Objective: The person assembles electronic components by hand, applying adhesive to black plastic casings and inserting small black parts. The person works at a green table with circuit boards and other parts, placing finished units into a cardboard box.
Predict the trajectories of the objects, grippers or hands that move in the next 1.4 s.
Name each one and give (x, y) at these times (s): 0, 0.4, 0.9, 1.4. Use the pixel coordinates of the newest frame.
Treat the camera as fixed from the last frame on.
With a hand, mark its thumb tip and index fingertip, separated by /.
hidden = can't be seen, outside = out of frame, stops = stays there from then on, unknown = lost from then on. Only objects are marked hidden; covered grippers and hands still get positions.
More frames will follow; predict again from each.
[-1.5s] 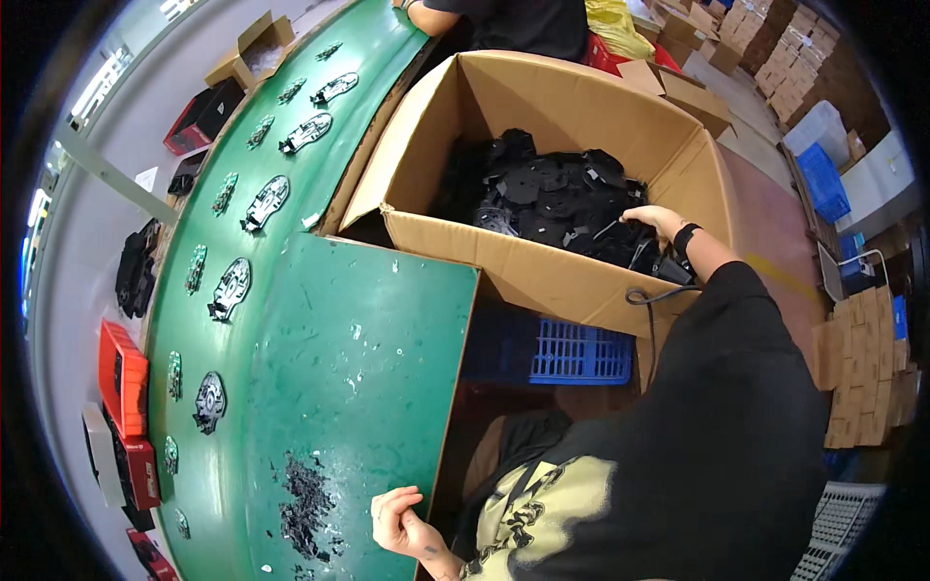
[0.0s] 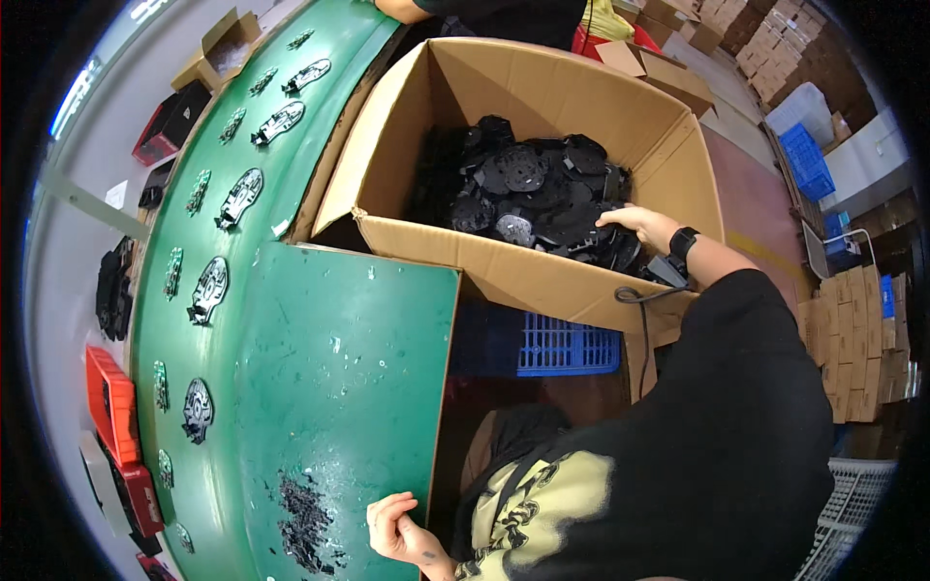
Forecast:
black plastic casing with metal rod: (577, 227) (562, 228) (555, 228) (545, 226)
right hand: (601, 224)/(610, 212) (591, 228)/(605, 213) (578, 238)/(592, 227) (574, 218)/(585, 219)

